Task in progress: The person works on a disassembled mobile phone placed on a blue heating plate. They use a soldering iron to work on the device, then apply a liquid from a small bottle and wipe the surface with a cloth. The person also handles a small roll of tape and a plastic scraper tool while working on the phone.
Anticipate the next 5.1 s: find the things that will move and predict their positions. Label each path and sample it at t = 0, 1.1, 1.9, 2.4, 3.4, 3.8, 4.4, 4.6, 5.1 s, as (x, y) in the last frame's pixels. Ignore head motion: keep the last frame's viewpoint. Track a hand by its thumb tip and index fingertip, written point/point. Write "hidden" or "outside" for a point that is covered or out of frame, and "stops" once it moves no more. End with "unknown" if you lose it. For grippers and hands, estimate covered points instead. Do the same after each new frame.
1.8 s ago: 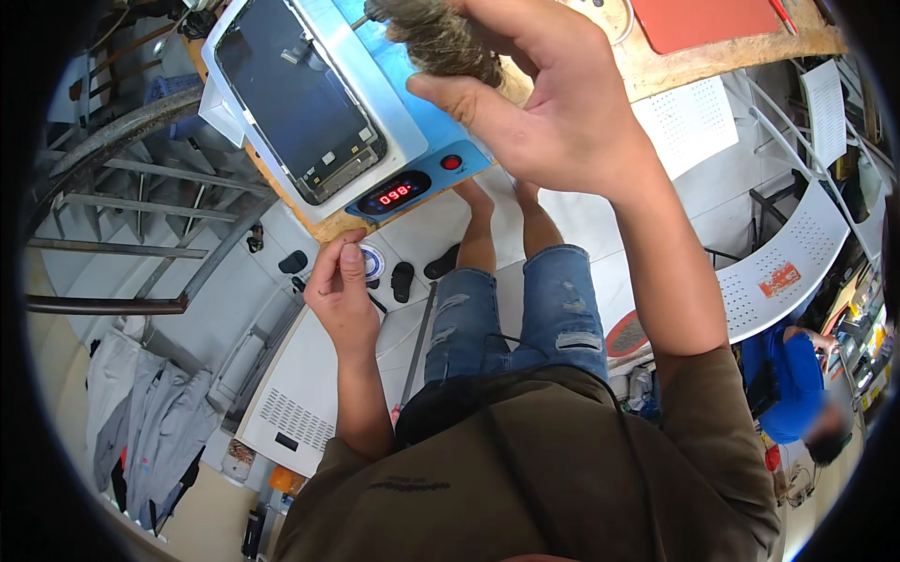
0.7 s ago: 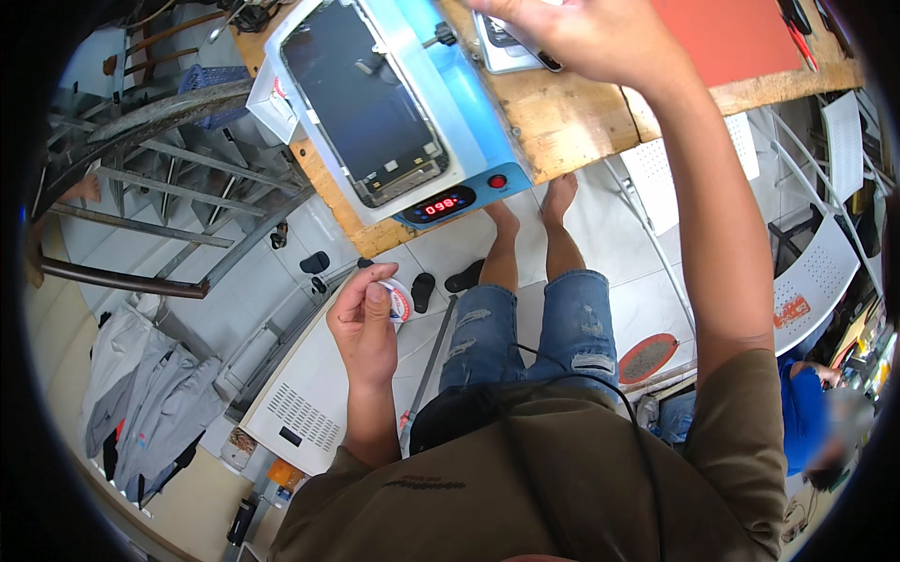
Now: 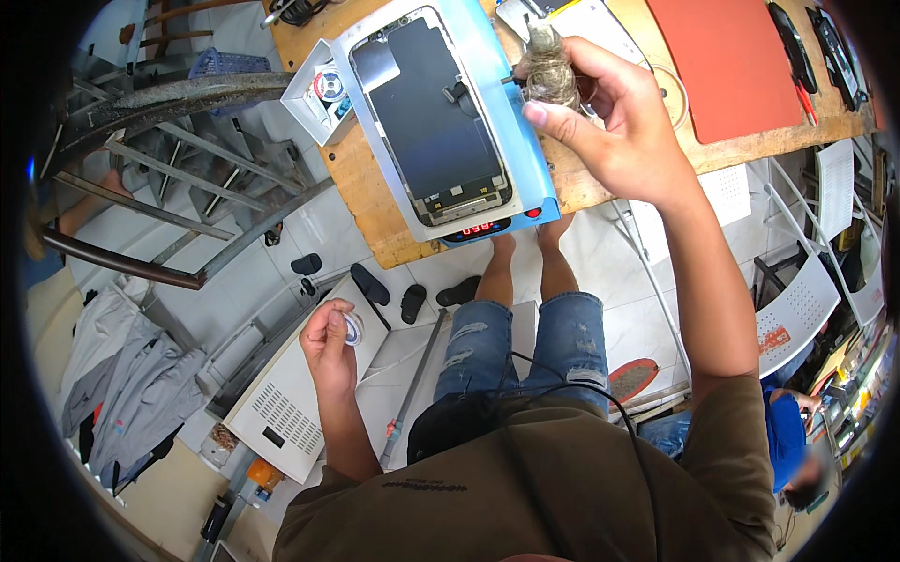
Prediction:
wire-wrapped handle tool: (548, 73) outside outside outside outside (494, 14) outside outside outside
small blue and white spool: (350, 329) (367, 215) (357, 184) (292, 244) (303, 278) (307, 291) (331, 283) (341, 279) (307, 269)
left hand: (336, 314)/(347, 303) (394, 203)/(388, 204) (384, 172)/(380, 164) (279, 219)/(280, 220) (332, 212)/(340, 215) (290, 265)/(295, 266) (321, 217)/(328, 222) (317, 248)/(322, 255) (290, 242)/(296, 245)
right hand: (528, 113)/(523, 71) outside outside (552, 27)/outside outside (487, 48)/(480, 15) outside outside outside

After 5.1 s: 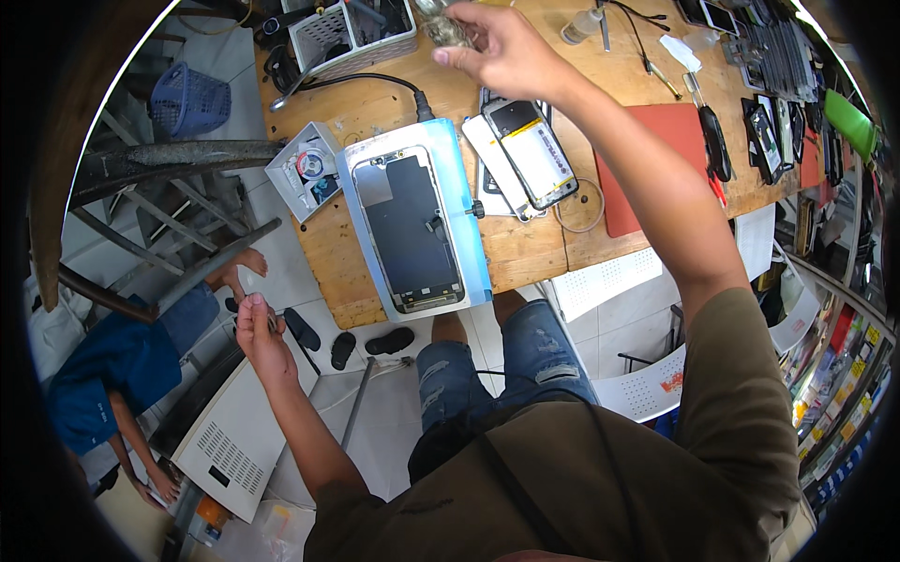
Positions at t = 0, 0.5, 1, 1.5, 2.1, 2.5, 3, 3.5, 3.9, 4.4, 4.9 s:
wire-wrapped handle tool: (446, 28) (581, 33) (670, 84) (618, 106) (681, 99) (635, 102) (648, 140) (729, 230) outside (618, 554) outside
small blue and white spool: (270, 322) (298, 290) (342, 247) (257, 218) (344, 221) hidden hidden hidden outside outside outside
left hand: (255, 295)/(259, 299) (288, 268)/(293, 269) (365, 232)/(365, 233) (274, 198)/(277, 203) (372, 213)/(375, 208) (188, 206)/(198, 201) (307, 335)/(312, 336) (376, 380)/(372, 377) outside outside outside
right hand: (435, 55)/(436, 21) (559, 48)/(565, 26) (653, 79)/(655, 73) (599, 112)/(604, 97) (666, 95)/(666, 88) (615, 105)/(619, 95) (635, 143)/(636, 131) (727, 224)/(726, 205) outside (578, 557)/outside outside

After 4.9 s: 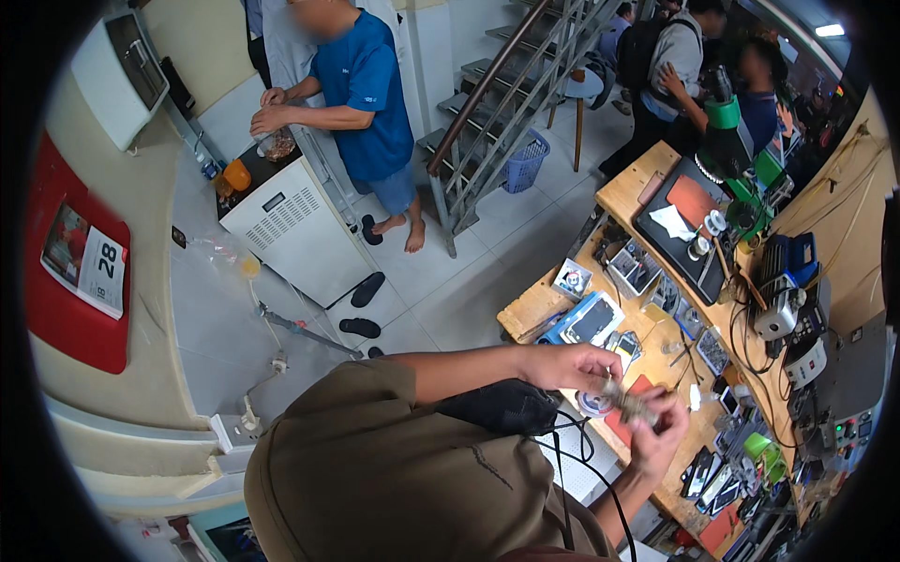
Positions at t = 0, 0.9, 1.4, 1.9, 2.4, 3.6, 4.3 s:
wire-wrapped handle tool: (627, 405) (569, 387) (502, 360) (486, 343) (530, 340) (567, 313) (505, 355)
small blue and white spool: (593, 399) (549, 361) (509, 330) (456, 322) (497, 332) (507, 316) (503, 325)
left hand: (607, 394)/(610, 395) (561, 360)/(567, 367) (511, 339)/(521, 344) (475, 344)/(477, 339) (521, 335)/(514, 341) (525, 322)/(524, 322) (515, 323)/(522, 332)
right hand: (629, 418)/(647, 409) (573, 389)/(587, 383) (526, 356)/(532, 352) (491, 356)/(510, 324) (513, 344)/(534, 336) (559, 310)/(575, 309) (515, 372)/(522, 365)

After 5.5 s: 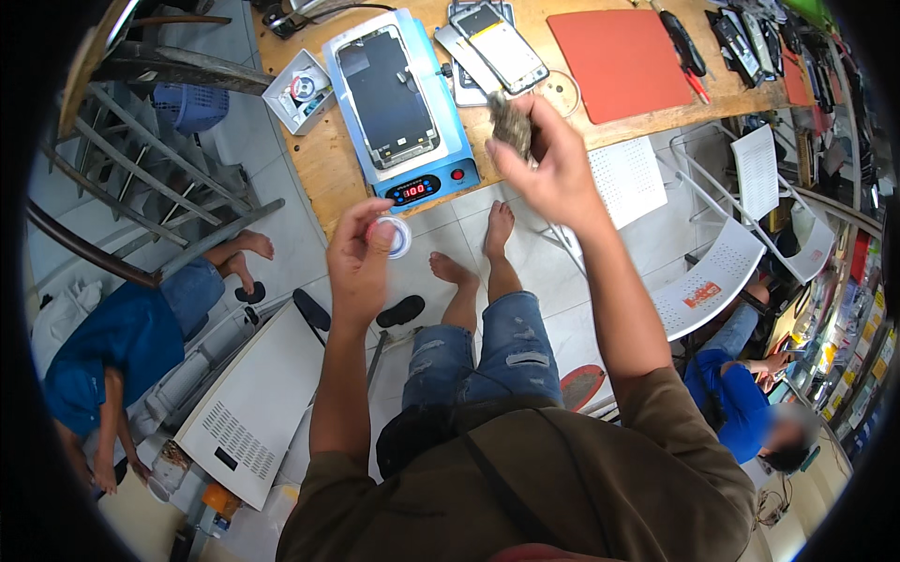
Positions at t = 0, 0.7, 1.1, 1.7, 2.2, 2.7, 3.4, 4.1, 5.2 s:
wire-wrapped handle tool: (512, 129) (485, 94) (485, 97) (478, 90) (473, 86) (478, 67) (507, 54) (510, 48) (671, 102)
small blue and white spool: (392, 236) (368, 246) (363, 249) (363, 269) (371, 255) (363, 284) (385, 269) (409, 253) (398, 264)
left hand: (385, 223)/(389, 210) (360, 234)/(358, 222) (355, 232)/(351, 223) (357, 260)/(350, 243) (366, 249)/(361, 233) (352, 271)/(350, 255) (393, 256)/(385, 241) (414, 265)/(399, 259) (388, 263)/(391, 245)
right hand: (487, 152)/(498, 118) (482, 120)/(475, 86) (491, 123)/(470, 97) (489, 118)/(473, 75) (474, 110)/(465, 81) (486, 84)/(473, 53) (498, 79)/(493, 45) (501, 70)/(496, 43) (655, 111)/(657, 88)

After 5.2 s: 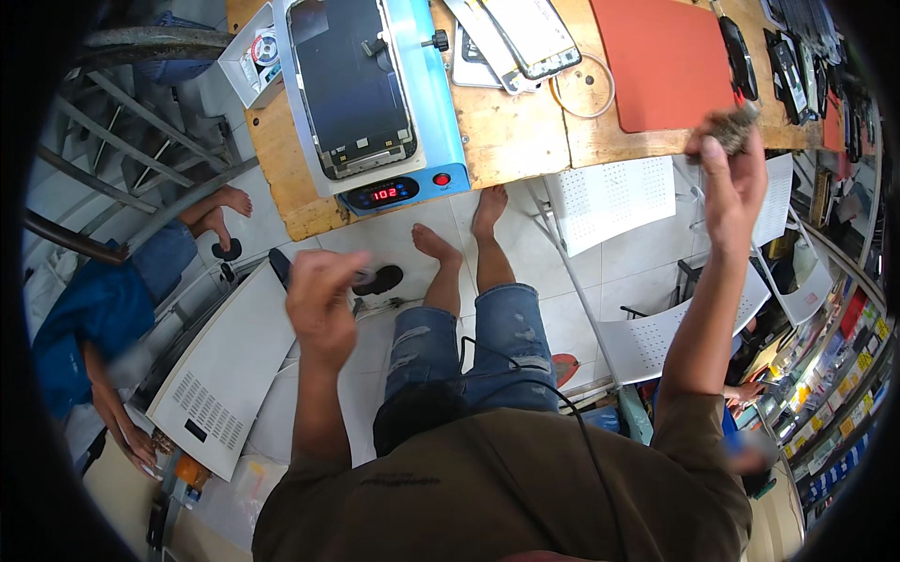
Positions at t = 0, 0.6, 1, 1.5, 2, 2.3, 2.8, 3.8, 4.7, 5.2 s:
wire-wrapped handle tool: (726, 132) (576, 37) (569, 34) (546, 2) (514, 7) outside outside (587, 15) (638, 16) outside
small blue and white spool: (363, 277) (317, 288) (296, 293) (268, 272) (240, 249) (287, 175) (202, 154) (185, 104) (215, 73) hidden
left hand: (351, 273)/(355, 255) (290, 289)/(292, 294) (307, 278)/(309, 283) (312, 296)/(315, 299) (220, 223)/(227, 219) (279, 158)/(289, 146) (188, 142)/(201, 134) (196, 78)/(202, 81) (236, 43)/(240, 47) (178, 178)/(183, 179)
right hand: (704, 138)/(712, 108) (535, 68)/(542, 18) (534, 72)/(536, 8) (519, 23)/outside (493, 33)/outside outside outside (559, 24)/(565, 8) (620, 20)/(622, 9) (439, 14)/outside

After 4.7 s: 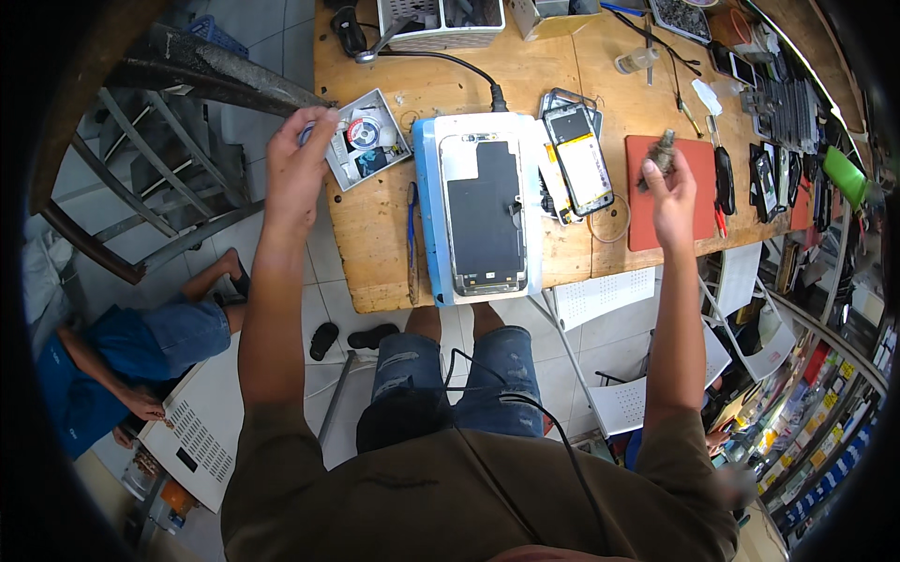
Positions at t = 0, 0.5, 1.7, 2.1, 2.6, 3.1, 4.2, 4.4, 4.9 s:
wire-wrapped handle tool: (658, 159) (553, 136) hidden (696, 135) (699, 165) (673, 155) (536, 114) (542, 93) hidden
small blue and white spool: (307, 133) hidden (314, 237) (369, 189) (363, 170) (306, 138) (253, 306) (255, 303) (272, 287)
left hand: (335, 111)/(335, 115) (226, 217)/(229, 217) (306, 203)/(309, 205) (389, 181)/(392, 180) (395, 159)/(394, 160) (331, 119)/(334, 118) (241, 278)/(243, 279) (243, 274)/(246, 275) (262, 256)/(265, 261)
right hand: (645, 162)/(647, 150) (536, 161)/(533, 127) (621, 64)/(622, 40) (685, 137)/(686, 127) (687, 162)/(688, 154) (659, 156)/(662, 149) (527, 138)/(528, 107) (533, 105)/(545, 55) (527, 31)/(524, 12)

